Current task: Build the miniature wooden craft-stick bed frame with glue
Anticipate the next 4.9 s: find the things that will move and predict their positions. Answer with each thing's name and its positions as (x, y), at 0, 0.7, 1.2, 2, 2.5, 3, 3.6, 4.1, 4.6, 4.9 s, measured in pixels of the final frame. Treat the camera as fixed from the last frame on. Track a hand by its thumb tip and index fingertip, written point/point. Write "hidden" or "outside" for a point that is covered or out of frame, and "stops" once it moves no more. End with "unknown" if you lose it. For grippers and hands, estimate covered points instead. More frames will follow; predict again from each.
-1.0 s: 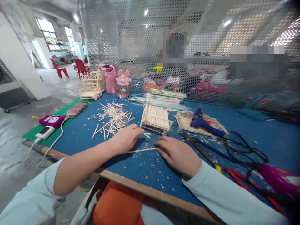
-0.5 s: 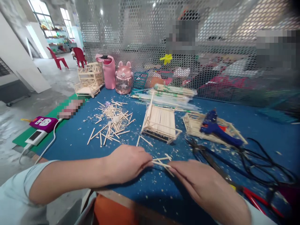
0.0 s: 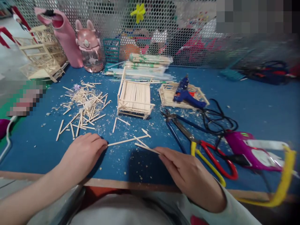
blue-handled cutting pliers: (171, 119) (171, 119) (171, 119) (170, 117) (172, 116) (179, 109) (174, 125) (198, 127) (235, 131) (268, 134)
long wooden stick: (127, 141) (125, 134) (125, 134) (134, 136) (131, 137) (106, 140) stops
medium wooden stick: (148, 148) (147, 144) (141, 140) (120, 136) (117, 137) (109, 138) (96, 139) stops
left hand: (106, 145)/(106, 147) (134, 147)/(133, 150) (134, 143)/(136, 152) (113, 136)/(109, 141) (110, 136)/(107, 140) (132, 135)/(133, 123) (175, 133)/(182, 150) (210, 141)/(206, 159) (179, 174)/(167, 128) (174, 150)/(167, 162)
right hand: (161, 154)/(151, 149) (176, 147)/(172, 138) (171, 134)/(174, 134) (167, 132)/(165, 132) (183, 134)/(184, 139) (211, 142)/(196, 153) (203, 170)/(180, 167) unknown

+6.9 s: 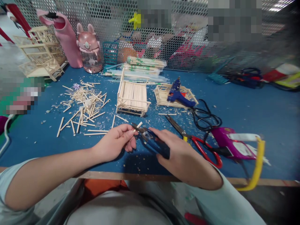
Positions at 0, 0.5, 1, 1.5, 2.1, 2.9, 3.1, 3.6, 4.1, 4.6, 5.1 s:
blue-handled cutting pliers: (149, 137) (146, 139) (143, 141) (148, 142) (162, 140) (163, 139) (160, 139) (159, 137) (163, 109) (160, 103) (162, 104)
long wooden stick: (95, 134) (95, 134) (95, 134) (95, 134) (95, 134) (120, 136) (120, 136) (98, 116) (81, 131) stops
medium wooden stick: (97, 131) (97, 131) (97, 131) (97, 131) (105, 131) (109, 133) (109, 136) (89, 122) hidden hidden hidden
short wooden stick: (138, 126) (135, 128) (134, 130) (137, 133) hidden hidden hidden hidden hidden hidden hidden
short wooden stick: (122, 118) (122, 118) (122, 118) (122, 118) (122, 118) (122, 118) (122, 118) (122, 118) (125, 120) (143, 129) (141, 130)
left hand: (138, 130)/(137, 136) (140, 132)/(136, 145) (138, 134)/(123, 149) (139, 136)/(122, 152) (100, 128)/(98, 132) (105, 134)/(101, 138) (104, 137)/(101, 138) (84, 125)/(80, 128) (123, 121)/(123, 123) (144, 130)/(143, 133) (147, 129)/(140, 130)
right hand: (160, 151)/(148, 129) (159, 154)/(144, 133) (155, 156)/(145, 134) (163, 159)/(145, 135) (174, 155)/(161, 133) (173, 154)/(162, 131) (172, 154)/(160, 131) (172, 151)/(158, 128) (158, 125)/(152, 103) (149, 127)/(146, 116) (145, 135)/(143, 121)

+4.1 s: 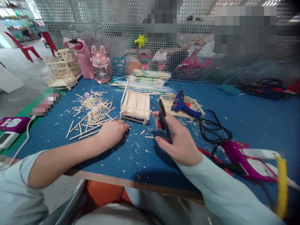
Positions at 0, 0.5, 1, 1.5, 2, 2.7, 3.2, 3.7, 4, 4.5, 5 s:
blue-handled cutting pliers: (163, 117) (160, 112) (161, 113) (162, 114) (162, 114) (152, 140) (150, 138) (143, 140) (145, 137) (152, 137) (149, 138)
short wooden stick: (128, 128) (144, 136) (141, 136) (143, 134) (140, 131) (135, 125) (140, 130) (134, 134) (136, 130) (128, 130) hidden
left hand: (126, 128)/(126, 130) (144, 137)/(144, 140) (145, 135)/(141, 137) (129, 134)/(130, 139) (135, 135)/(134, 145) (133, 130)/(133, 141) (137, 135)/(134, 146) (138, 136)/(126, 154) (138, 135)/(130, 151) (122, 115)/(135, 129) (116, 122)/(113, 123)
right hand: (159, 133)/(153, 112) (149, 134)/(147, 124) (144, 141)/(144, 128) (149, 136)/(147, 128) (154, 136)/(149, 122) (162, 157)/(146, 132) (160, 156)/(144, 132) (151, 154)/(142, 133) (155, 153)/(145, 131) (167, 155)/(151, 135) (170, 154)/(159, 127)

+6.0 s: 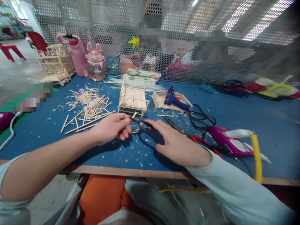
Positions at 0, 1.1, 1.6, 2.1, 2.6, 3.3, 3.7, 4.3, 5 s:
blue-handled cutting pliers: (143, 124) (145, 125) (158, 108) (153, 112) (155, 110) (160, 108) (172, 105) (163, 99) (165, 108)
short wooden stick: hidden hidden hidden hidden hidden (122, 104) (123, 102) (121, 106) (117, 115)
left hand: (131, 119)/(130, 128) (131, 120)/(131, 129) (100, 109)/(99, 110) (89, 112)/(95, 113) (93, 111)/(94, 111) (114, 109)/(121, 110) (120, 104)/(122, 104) (119, 109)/(124, 108) (119, 120)/(117, 124)
right hand: (157, 142)/(143, 121) (161, 140)/(151, 120) (159, 126)/(155, 102) (153, 128)/(151, 107) (154, 127)/(153, 105) (156, 127)/(157, 104) (160, 123)/(164, 102) (154, 119)/(152, 106) (170, 130)/(160, 107)

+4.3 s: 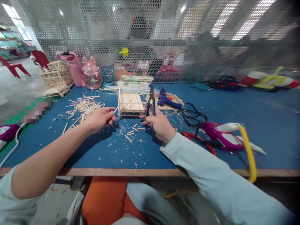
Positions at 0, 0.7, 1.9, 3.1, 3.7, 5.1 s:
blue-handled cutting pliers: (151, 101) (153, 109) (135, 132) (140, 128) (142, 120) (132, 134)
short wooden stick: (115, 111) (111, 119) (125, 123) (124, 126) (117, 116) (124, 124)
left hand: (114, 114)/(118, 112) (113, 123)/(112, 127) (129, 125)/(122, 139) (127, 131)/(131, 134) (121, 122)/(121, 130) (127, 124)/(118, 142)
right hand: (146, 120)/(144, 108) (159, 129)/(149, 108) (146, 145)/(133, 125) (156, 142)/(144, 118) (157, 136)/(147, 112) (143, 144)/(133, 125)

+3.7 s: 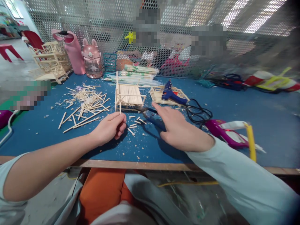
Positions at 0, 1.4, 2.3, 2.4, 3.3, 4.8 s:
blue-handled cutting pliers: (146, 113) (135, 127) (135, 121) (131, 117) (131, 122) (171, 112)
short wooden stick: (120, 108) (128, 115) (129, 110) hidden hidden hidden
left hand: (125, 114)/(125, 122) (132, 116)/(121, 135) (130, 110)/(134, 119) (125, 103)/(138, 114) (125, 101)/(139, 116) (119, 122)/(118, 122)
right hand: (161, 131)/(152, 105) (146, 138)/(136, 118) (141, 143)/(130, 133) (133, 141)/(124, 129) (117, 142)/(124, 112) (174, 133)/(159, 119)

